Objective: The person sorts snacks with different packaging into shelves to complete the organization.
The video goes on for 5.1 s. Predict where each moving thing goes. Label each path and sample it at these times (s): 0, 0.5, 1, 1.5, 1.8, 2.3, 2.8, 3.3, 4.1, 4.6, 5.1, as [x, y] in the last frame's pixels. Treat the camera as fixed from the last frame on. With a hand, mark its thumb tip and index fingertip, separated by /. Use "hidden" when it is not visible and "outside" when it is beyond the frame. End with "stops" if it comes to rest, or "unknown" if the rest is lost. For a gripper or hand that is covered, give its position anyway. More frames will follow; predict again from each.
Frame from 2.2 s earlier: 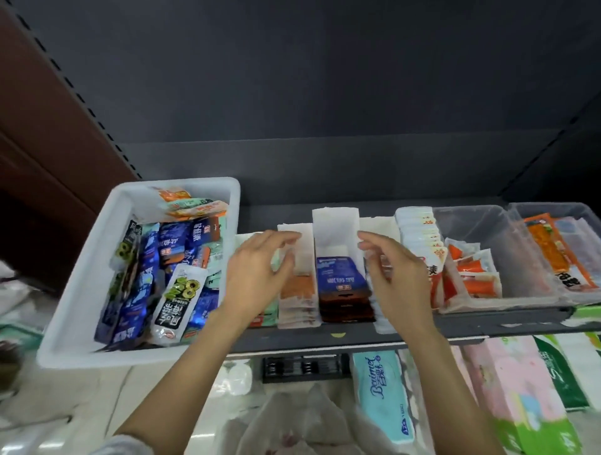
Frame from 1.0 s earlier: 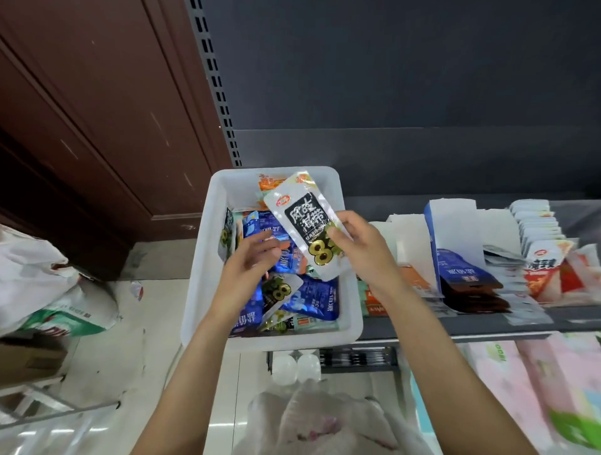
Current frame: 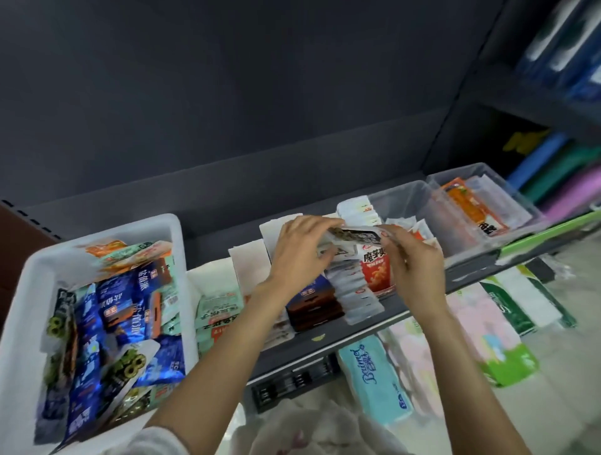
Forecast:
white and black seaweed packet: [356, 236] [332, 253] hidden hidden hidden hidden hidden hidden hidden hidden hidden
blue snack packet: hidden hidden hidden [75, 335] [75, 335] [67, 335] [83, 357] [124, 327] [310, 256] [287, 268] [280, 276]
left hand: [334, 247]/[340, 218] [333, 264]/[314, 237] [270, 253]/[264, 252] [98, 373]/[72, 357] [114, 375]/[93, 351] [77, 376]/[85, 357] [59, 350]/[57, 323] [99, 317]/[91, 307] [263, 255]/[263, 250] [283, 275]/[286, 257] [228, 292]/[232, 272]
right hand: [387, 237]/[379, 226] [339, 251]/[321, 241] [307, 245]/[292, 234] [129, 343]/[116, 333] [121, 339]/[96, 306] [124, 344]/[108, 314] [102, 328]/[116, 292] [154, 350]/[93, 340] [345, 247]/[346, 232] [318, 280]/[299, 265] [301, 283]/[284, 272]

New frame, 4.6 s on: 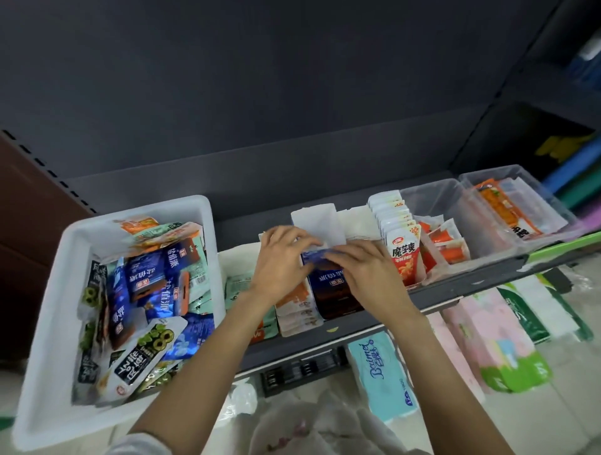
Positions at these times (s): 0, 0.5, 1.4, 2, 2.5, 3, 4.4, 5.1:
blue snack packet: [146, 272] [146, 272] [135, 278] [169, 279] [325, 245] [346, 242] [301, 261] hidden
blue snack packet: [178, 256] [178, 256] [178, 256] [178, 256] [178, 256] [178, 256] [178, 256] [174, 287]
left hand: [313, 263]/[318, 246] [263, 274]/[268, 256] [128, 306]/[107, 279] [137, 286]/[131, 257] [292, 248]/[292, 236] [323, 242]/[319, 231] [125, 317]/[117, 292] [172, 306]/[158, 271]
right hand: [349, 270]/[331, 254] [337, 272]/[319, 260] [149, 284]/[145, 280] [201, 253]/[197, 254] [359, 241]/[362, 232] [380, 244]/[384, 235] [150, 298]/[144, 264] [189, 293]/[184, 250]

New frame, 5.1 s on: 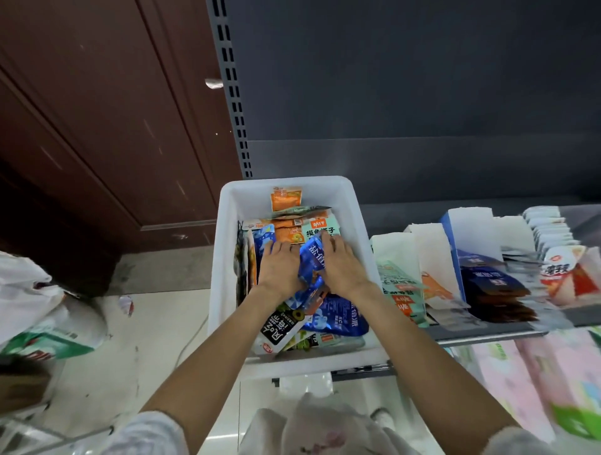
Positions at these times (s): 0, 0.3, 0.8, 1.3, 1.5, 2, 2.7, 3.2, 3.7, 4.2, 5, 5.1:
blue snack packet: [312, 260] [322, 265] [516, 278] [515, 257] [493, 253] [511, 254] hidden hidden hidden hidden hidden hidden
blue snack packet: hidden hidden [305, 282] [305, 282] [305, 282] [302, 279] [298, 274] [361, 258] [440, 286] [543, 220] [486, 251] [480, 250]
left hand: [309, 277]/[296, 242] [314, 261]/[311, 247] [483, 256]/[482, 249] [466, 246]/[470, 239] [468, 255]/[471, 242] [388, 245]/[382, 240] [286, 284]/[279, 256] [355, 286]/[346, 233] [433, 271]/[434, 270] [511, 219]/[502, 216] [464, 260]/[471, 238] [466, 253]/[463, 235]
right hand: [324, 269]/[326, 226] [332, 254]/[340, 240] [550, 274]/[544, 256] [550, 261]/[539, 254] [503, 264]/[490, 251] [433, 265]/[412, 253] [306, 275]/[316, 261] [375, 237]/[375, 235] [488, 274]/[486, 266] [599, 221]/[599, 219] [517, 254]/[506, 241] [527, 253]/[506, 237]

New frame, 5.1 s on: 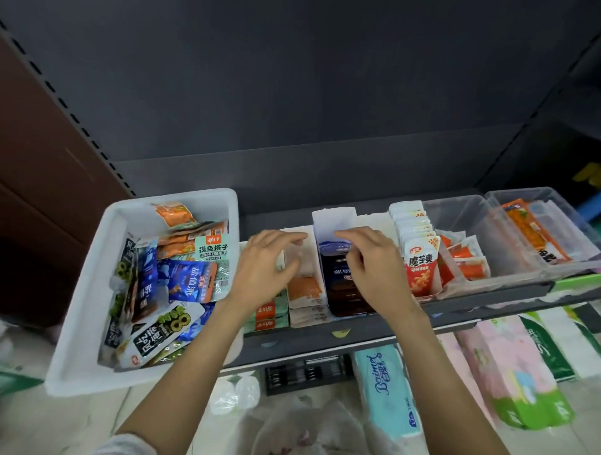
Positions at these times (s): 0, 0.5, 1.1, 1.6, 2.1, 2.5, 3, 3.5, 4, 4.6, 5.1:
blue snack packet: [147, 277] [147, 277] [142, 267] [102, 249] [149, 269] [264, 270] [353, 222] [342, 235] [339, 237] [336, 240] hidden
mint green snack packet: [213, 255] [213, 255] [213, 255] [213, 255] [213, 255] [213, 255] [213, 255] [213, 255] [213, 255] [208, 244] [208, 249]
left hand: [298, 252]/[303, 235] [94, 297]/[87, 278] [85, 284]/[80, 260] [101, 256]/[98, 244] [142, 273]/[152, 245] [245, 268]/[251, 263] [326, 225]/[329, 218] [320, 236]/[319, 229] [275, 269]/[277, 253] [165, 282]/[164, 261] [186, 273]/[185, 250]
right hand: [353, 247]/[338, 233] [172, 290]/[161, 280] [142, 280]/[147, 246] [117, 261]/[133, 238] [162, 261]/[152, 241] [281, 278]/[280, 266] [378, 225]/[379, 225] [361, 230]/[361, 231] [300, 238]/[289, 232] [210, 252]/[200, 236] [202, 229]/[207, 222]

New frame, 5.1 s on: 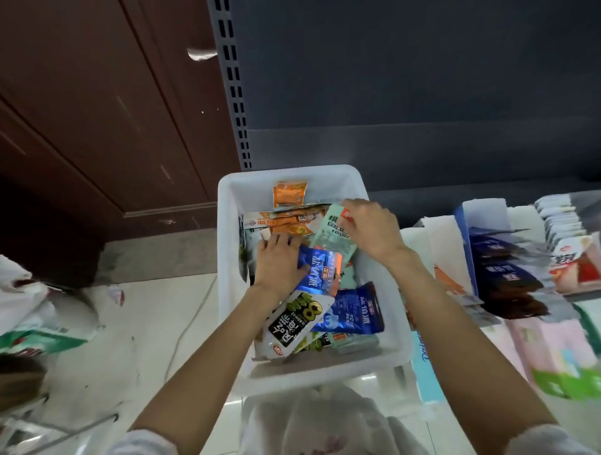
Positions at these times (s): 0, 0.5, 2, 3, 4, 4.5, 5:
mint green snack packet: [334, 235] [414, 247] [406, 269] hidden hidden hidden hidden
mint green snack packet: hidden hidden hidden [456, 280] [427, 280] stops
mint green snack packet: hidden hidden hidden [441, 299] [441, 299] [397, 292] [498, 270]
left hand: [310, 260]/[303, 234] [399, 256]/[412, 235] [321, 279]/[307, 241] [415, 264]/[420, 220] [385, 280]/[391, 269] [352, 266]/[353, 258] [411, 234]/[411, 227]
right hand: [342, 216]/[342, 207] [438, 235]/[434, 232] [331, 251]/[329, 233] [451, 243]/[455, 224] [437, 284]/[424, 266] [387, 279]/[386, 261] [451, 228]/[452, 224]

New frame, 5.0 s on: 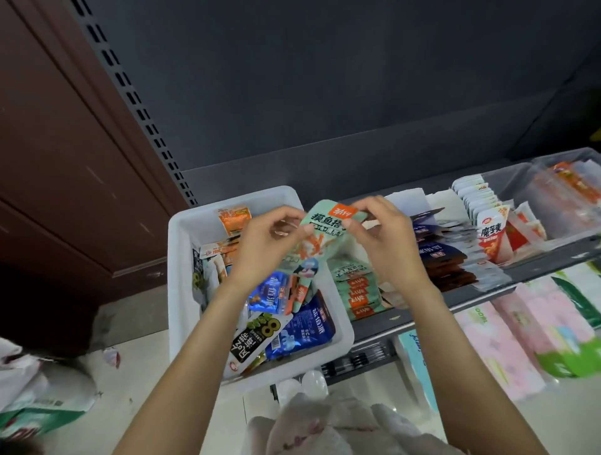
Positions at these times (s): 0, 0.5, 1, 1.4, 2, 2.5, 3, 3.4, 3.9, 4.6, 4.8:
mint green snack packet: [323, 232] [356, 269] [353, 266] [351, 264] [351, 264] hidden hidden hidden hidden hidden hidden
mint green snack packet: hidden [264, 266] [296, 283] [281, 259] [373, 228] [349, 262] [348, 263] [348, 264] [348, 264] hidden hidden
white and black seaweed packet: hidden hidden hidden hidden [210, 297] [210, 297] [210, 297] [210, 297] [240, 298] [339, 258] [385, 252]
left hand: [312, 228]/[311, 222] [336, 271]/[340, 265] [283, 263]/[295, 255] [264, 255]/[268, 252] [356, 227]/[360, 222] [330, 263]/[333, 254] [258, 281]/[256, 275] [179, 330]/[170, 313] [245, 307]/[243, 270] [331, 263]/[342, 255] [375, 251]/[385, 241]
right hand: [344, 217]/[344, 213] [373, 263]/[368, 261] [329, 276]/[320, 266] [290, 264]/[283, 233] [404, 222]/[398, 218] [379, 259]/[362, 248] [307, 269]/[294, 255] [203, 317]/[225, 290] [264, 290]/[250, 271] [390, 243]/[375, 246] [426, 241]/[417, 242]

